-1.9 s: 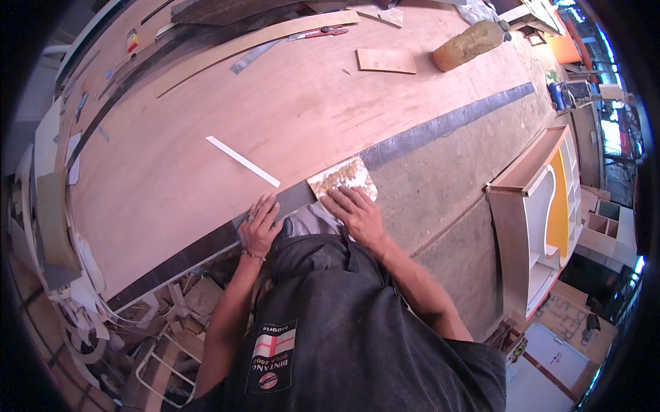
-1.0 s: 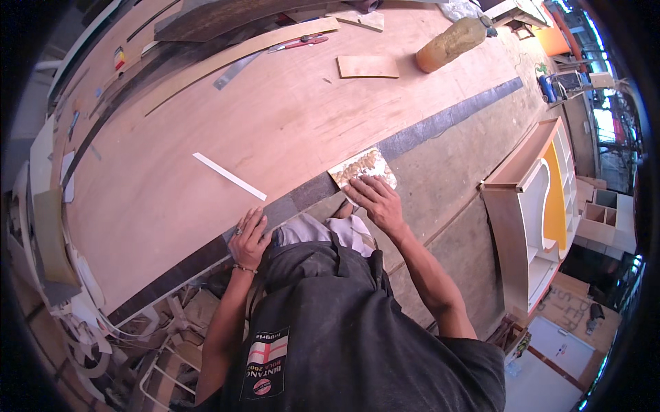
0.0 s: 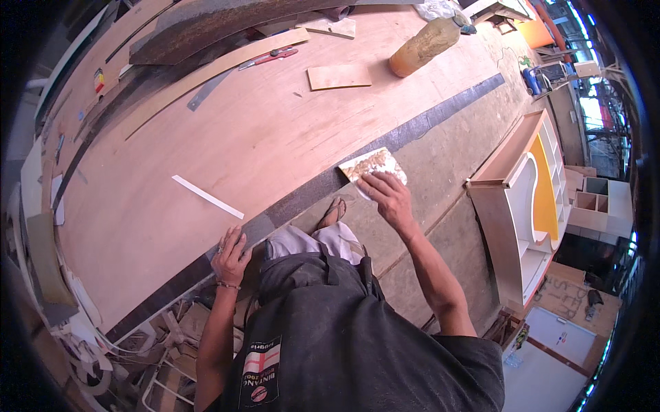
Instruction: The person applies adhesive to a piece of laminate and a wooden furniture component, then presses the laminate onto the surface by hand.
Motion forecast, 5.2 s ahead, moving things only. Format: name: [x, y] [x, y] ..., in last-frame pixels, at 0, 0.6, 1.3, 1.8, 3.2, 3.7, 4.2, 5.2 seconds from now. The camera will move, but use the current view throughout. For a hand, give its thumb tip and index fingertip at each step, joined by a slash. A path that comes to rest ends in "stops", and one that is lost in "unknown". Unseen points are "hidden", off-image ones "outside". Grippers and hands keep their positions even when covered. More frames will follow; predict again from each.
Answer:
white glue-stained spreader: [373, 170] [375, 166] [452, 239] [480, 235] [558, 138] [557, 126] stops
plastic bottle of amber glue: [425, 46] [425, 46] [425, 46] [420, 35] [559, 111] [565, 109] [566, 109] [570, 112]
left hand: [246, 248]/[244, 235] [244, 251]/[241, 237] [359, 115]/[344, 74] [394, 20]/[363, 3] [559, 109]/[560, 113] [565, 109]/[567, 116] [567, 110]/[569, 117] [570, 113]/[572, 121]
right hand: [378, 192]/[360, 180] [382, 189]/[364, 179] [461, 244]/[461, 241] [485, 243]/[484, 240] [561, 143]/[559, 144] [558, 131]/[557, 132] stops

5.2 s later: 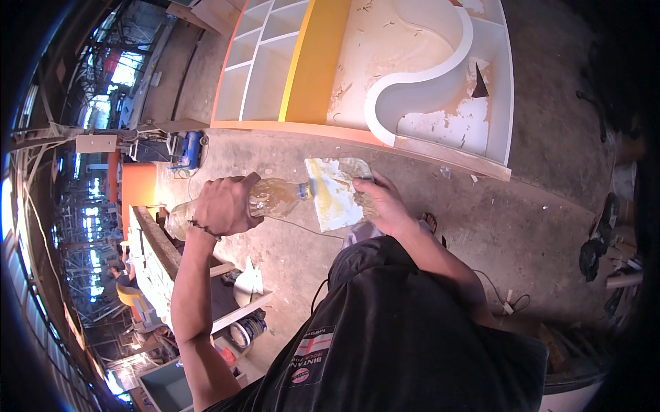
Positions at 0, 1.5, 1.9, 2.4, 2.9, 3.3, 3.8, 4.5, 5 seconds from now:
white glue-stained spreader: [338, 193] [336, 183] [300, 173] [464, 211] [497, 189] [502, 187] [503, 191] [509, 198] [493, 186]
plastic bottle of amber glue: [239, 205] [275, 178] [284, 142] [308, 163] [365, 200] [373, 206] stops
left hand: [257, 217]/[254, 183] [283, 190]/[273, 162] [285, 153]/[278, 131] [316, 174]/[312, 151] [372, 212]/[368, 190] [380, 220]/[377, 198] [377, 219]/[372, 198] stops
right hand: [356, 182]/[348, 173] [349, 171]/[344, 159] [311, 163]/[317, 147] [460, 221]/[477, 211] [491, 205]/[489, 183] [495, 200]/[494, 180] [497, 204]/[496, 184] [505, 211]/[502, 193] [486, 200]/[485, 181]

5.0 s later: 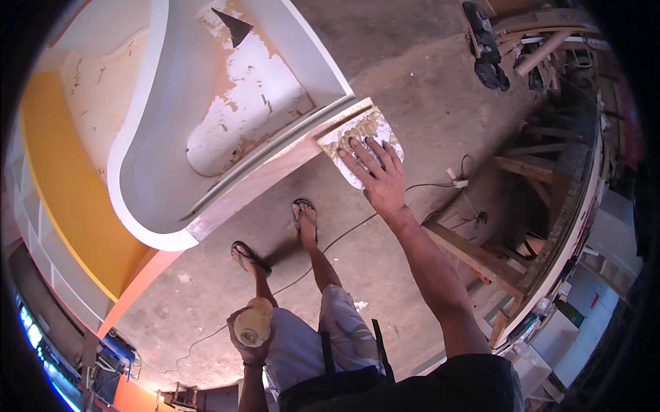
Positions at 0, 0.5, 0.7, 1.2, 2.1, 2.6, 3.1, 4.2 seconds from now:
white glue-stained spreader: [361, 144] [345, 141] [350, 156] [356, 180] [316, 166] [330, 169] [328, 161] [285, 182]
plastic bottle of amber glue: [254, 322] [254, 325] [253, 326] [249, 326] [242, 333] [241, 332] [244, 331] [235, 340]
left hand: [276, 326]/[245, 312] [277, 328]/[245, 314] [276, 329]/[244, 314] [272, 330]/[241, 315] [266, 336]/[234, 322] [264, 335]/[233, 322] [267, 334]/[236, 321] [257, 344]/[227, 329]
right hand: [369, 170]/[344, 151] [347, 166]/[327, 148] [352, 176]/[332, 158] [357, 198]/[338, 181] [318, 192]/[298, 174] [335, 195]/[312, 177] [334, 183]/[310, 167] [286, 208]/[266, 192]

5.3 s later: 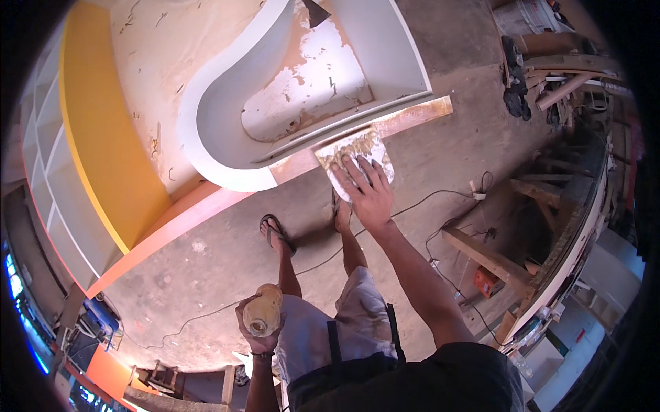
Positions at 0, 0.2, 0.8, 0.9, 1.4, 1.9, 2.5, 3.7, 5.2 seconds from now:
white glue-stained spreader: [355, 162] [348, 157] [351, 168] [356, 178] [318, 173] [320, 173] [312, 183] [320, 191] [310, 175]
plastic bottle of amber glue: [263, 311] [257, 313] [259, 315] [255, 317] [229, 322] [232, 325] [223, 324] stops
left hand: [288, 316]/[254, 299] [282, 317]/[249, 302] [282, 319]/[251, 304] [279, 321]/[249, 305] [251, 327]/[221, 310] [253, 330]/[226, 313] [245, 330]/[216, 312] stops
right hand: [351, 188]/[339, 166] [343, 183]/[330, 161] [350, 189]/[335, 171] [355, 200]/[340, 182] [317, 198]/[299, 179] [320, 197]/[301, 176] [314, 206]/[297, 186] [320, 214]/[303, 196] [311, 197]/[292, 178]

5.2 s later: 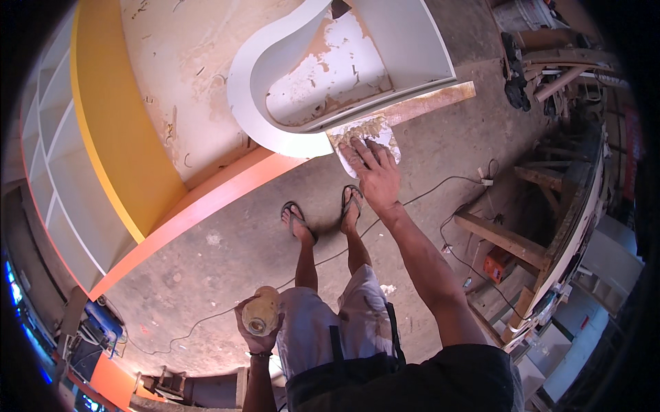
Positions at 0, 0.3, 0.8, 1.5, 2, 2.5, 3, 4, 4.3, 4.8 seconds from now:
white glue-stained spreader: [364, 143] [365, 143] [373, 156] [392, 137] [384, 136] [393, 161] [410, 124] [412, 138] [434, 126] [428, 125]
plastic bottle of amber glue: [261, 312] [260, 312] [260, 311] [265, 311] [267, 309] [272, 304] [306, 297] [311, 291] [325, 286] [336, 283]
left hand: [286, 316]/[254, 300] [285, 316]/[253, 301] [286, 315]/[253, 299] [290, 316]/[257, 299] [292, 313]/[260, 295] [298, 309]/[264, 292] [330, 302]/[297, 284] [336, 295]/[302, 279] [350, 290]/[316, 273] [358, 287]/[327, 270]
right hand: [363, 165]/[346, 146] [364, 167]/[349, 145] [368, 178]/[355, 161] [394, 158]/[378, 139] [384, 158]/[369, 138] [392, 177]/[379, 159] [411, 145]/[396, 126] [409, 160]/[397, 143] [433, 145]/[422, 126] [427, 143]/[416, 124]

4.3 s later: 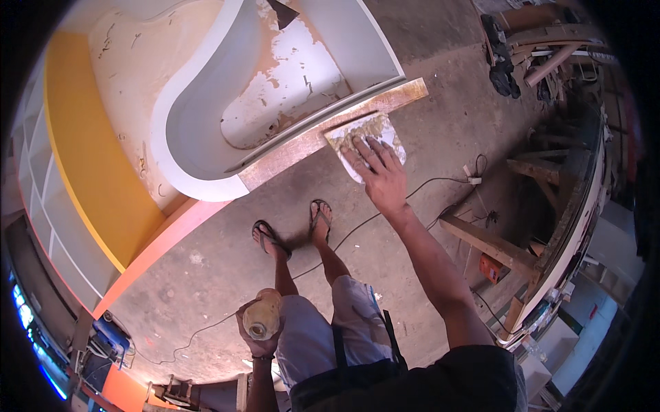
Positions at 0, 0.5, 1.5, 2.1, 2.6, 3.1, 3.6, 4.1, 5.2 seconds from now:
white glue-stained spreader: [365, 145] [362, 143] [399, 115] [398, 112] [418, 132] [420, 103] [428, 105] [426, 123] [400, 127]
plastic bottle of amber glue: [262, 316] [274, 313] [275, 303] [286, 294] [283, 292] [284, 287] [283, 285] [279, 287] [267, 295]
left hand: [287, 321]/[254, 304] [296, 317]/[265, 301] [301, 307]/[265, 291] [310, 301]/[277, 282] [308, 296]/[273, 278] [311, 293]/[275, 274] [310, 290]/[275, 273] [303, 291]/[271, 275] [294, 300]/[259, 283]
right hand: [367, 167]/[347, 148] [364, 163]/[344, 145] [401, 138]/[382, 118] [398, 135]/[379, 116] [421, 149]/[403, 131] [426, 125]/[406, 106] [436, 126]/[413, 110] [434, 147]/[414, 125] [405, 147]/[385, 130]

